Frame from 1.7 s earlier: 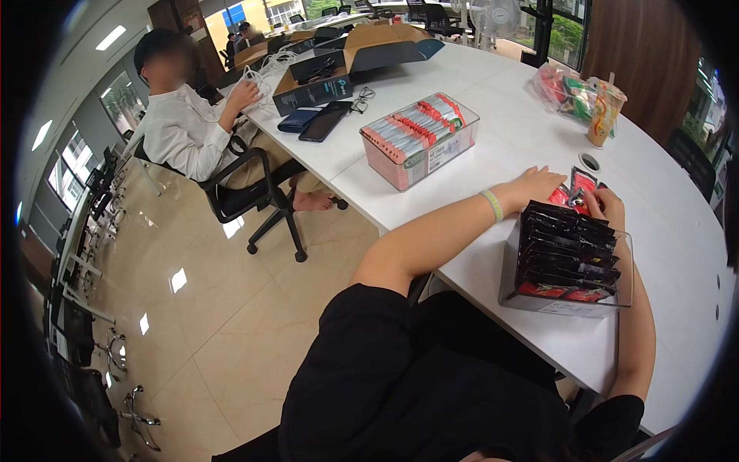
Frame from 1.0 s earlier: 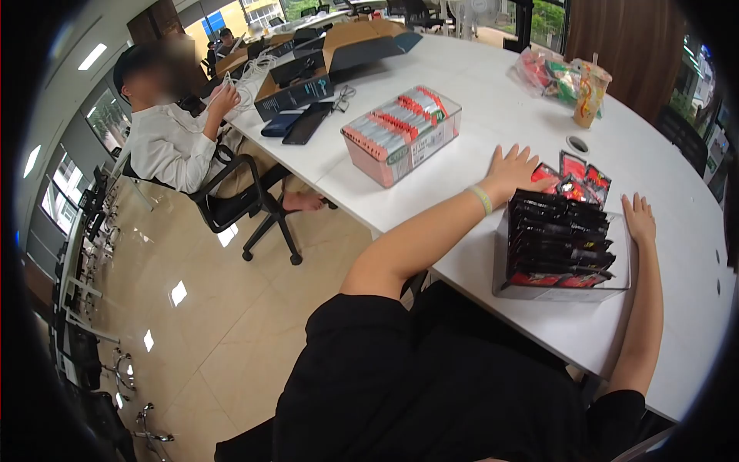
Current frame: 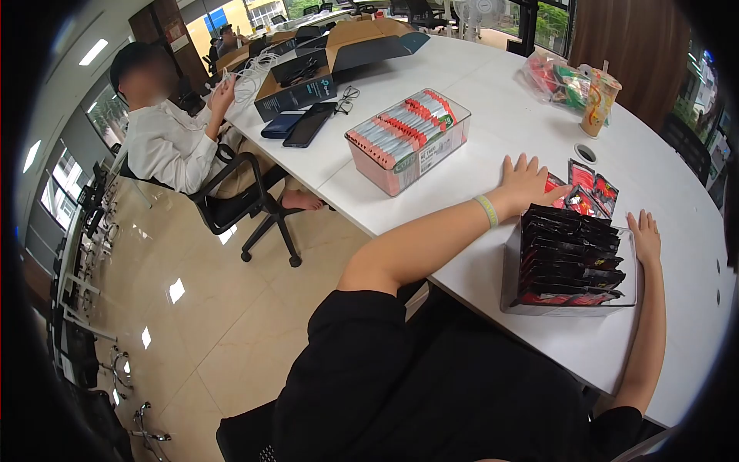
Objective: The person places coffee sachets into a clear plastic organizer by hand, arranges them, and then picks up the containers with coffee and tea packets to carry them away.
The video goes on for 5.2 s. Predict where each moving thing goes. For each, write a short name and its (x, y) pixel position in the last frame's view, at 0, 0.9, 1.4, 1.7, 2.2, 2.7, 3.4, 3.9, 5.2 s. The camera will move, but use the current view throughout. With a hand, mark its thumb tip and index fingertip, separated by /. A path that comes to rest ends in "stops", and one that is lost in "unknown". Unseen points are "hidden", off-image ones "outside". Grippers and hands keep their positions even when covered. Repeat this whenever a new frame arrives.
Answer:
red and black coffee sachet: (554, 187) (544, 168) (565, 173) (570, 174) (589, 177) (624, 216) (608, 235) (612, 257) hidden
red and black coffee sachet: (583, 203) (583, 203) (599, 194) (599, 192) (605, 197) (612, 203) (612, 203) (612, 203) (630, 252)
red and black coffee sachet: (605, 193) (605, 193) (605, 193) (605, 193) (605, 193) (605, 193) (605, 193) (624, 206) (638, 212)
left hand: (557, 202)/(555, 174) (550, 183)/(526, 158) (557, 176)/(564, 163) (562, 177)/(577, 184) (577, 202)/(601, 199) (577, 196)/(592, 148) (564, 198)/(578, 161) (563, 203)/(561, 183) unknown
right hand: (627, 224)/(641, 212) (599, 220)/(603, 193) (598, 218)/(608, 201) (602, 201)/(601, 198) (603, 202)/(605, 153) (635, 237)/(629, 200) (620, 249)/(623, 241) (627, 202)/(626, 199) (632, 260)/(643, 225)

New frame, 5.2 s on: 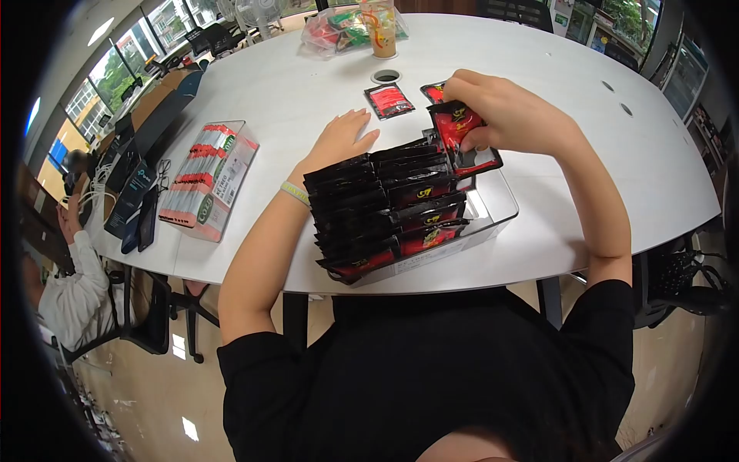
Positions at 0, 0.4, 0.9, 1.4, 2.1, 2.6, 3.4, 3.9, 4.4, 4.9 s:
red and black coffee sachet: (464, 137) (452, 153) (455, 153) (455, 153) (455, 153) hidden hidden hidden hidden hidden
red and black coffee sachet: (436, 94) (436, 94) (436, 94) (476, 123) (492, 131) (455, 159) (462, 155) stops
red and black coffee sachet: (389, 100) (389, 100) (389, 100) (389, 100) (389, 100) (389, 100) (389, 101) (414, 114) (409, 120) (429, 92)
right hand: (469, 144)/(456, 102) (462, 171)/(440, 128) (456, 101)/(453, 80) (474, 135)/(466, 101) (499, 146)/(495, 100) (458, 183)/(437, 133) (465, 123)/(454, 99) (450, 130)/(431, 103) (442, 144)/(425, 115) (448, 90)/(446, 74)

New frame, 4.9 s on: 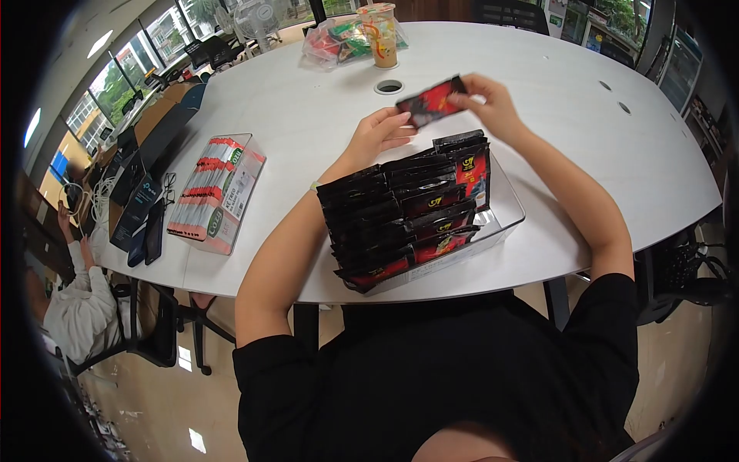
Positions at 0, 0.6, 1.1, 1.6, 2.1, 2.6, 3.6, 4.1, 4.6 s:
red and black coffee sachet: (433, 102) (475, 167) (470, 170) (469, 171) (468, 172) hidden hidden hidden hidden
right hand: (451, 100)/(448, 83) (486, 163)/(479, 145) (484, 170)/(470, 140) (472, 207)/(422, 125) (470, 170)/(434, 95) (427, 238)/(402, 163) (414, 160)/(399, 161) (415, 163)/(395, 163) (415, 166)/(399, 165)

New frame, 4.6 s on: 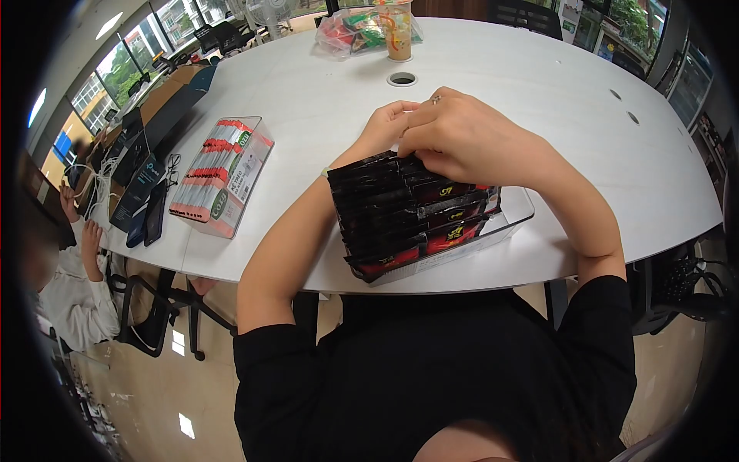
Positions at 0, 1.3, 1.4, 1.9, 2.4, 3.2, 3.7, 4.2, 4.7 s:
clear organizer of black coffee sachets: (424, 210) (420, 205) (418, 205) (420, 208) (403, 214) (454, 194) (461, 168) (444, 158) (438, 161)
clear organizer of red tea packets: (222, 176) (217, 175) (216, 178) (213, 182) (218, 180) (258, 189) (299, 191) (315, 184) (344, 183)
left hand: (419, 114)/(423, 111) (279, 103)/(252, 105) (272, 113)/(247, 116) (277, 119)/(258, 124) (282, 118)/(279, 117) (298, 244)/(284, 237) (295, 285)/(292, 264) (299, 207)/(260, 155) (298, 169)/(286, 151)
right hand: (430, 157)/(414, 155) (436, 265)/(446, 251) (440, 257)/(449, 243) (471, 281)/(465, 272) (463, 267)/(446, 258) (520, 207)/(508, 204) (514, 154)/(503, 150) (475, 133)/(472, 104) (463, 139)/(452, 122)

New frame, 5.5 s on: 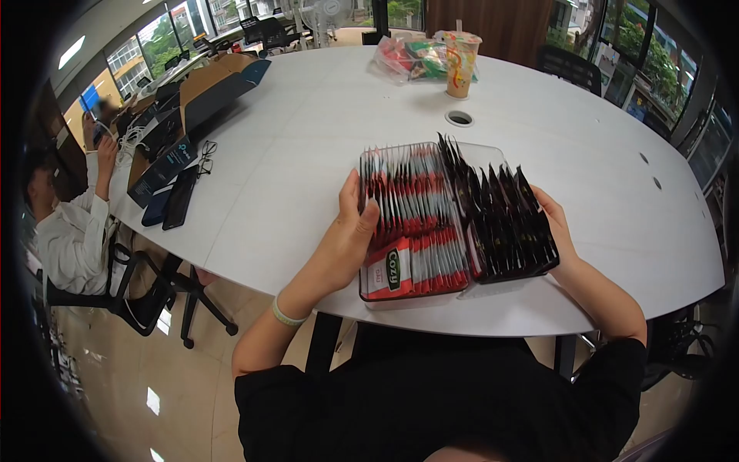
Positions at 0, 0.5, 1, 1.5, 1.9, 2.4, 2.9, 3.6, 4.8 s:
left hand: (374, 203)/(352, 171) (310, 264)/(262, 228) (286, 266)/(284, 272) (296, 263)/(287, 276) (283, 252)/(284, 259) (279, 249)/(221, 249) (272, 243)/(273, 249) (272, 278)/(246, 278) (331, 240)/(298, 217)
right hand: (525, 201)/(509, 184) (560, 335)/(577, 288) (554, 325)/(573, 293) (554, 324)/(574, 290) (556, 316)/(572, 287) (563, 312)/(561, 288) (549, 313)/(538, 284) (548, 332)/(555, 291) (542, 238)/(540, 227)

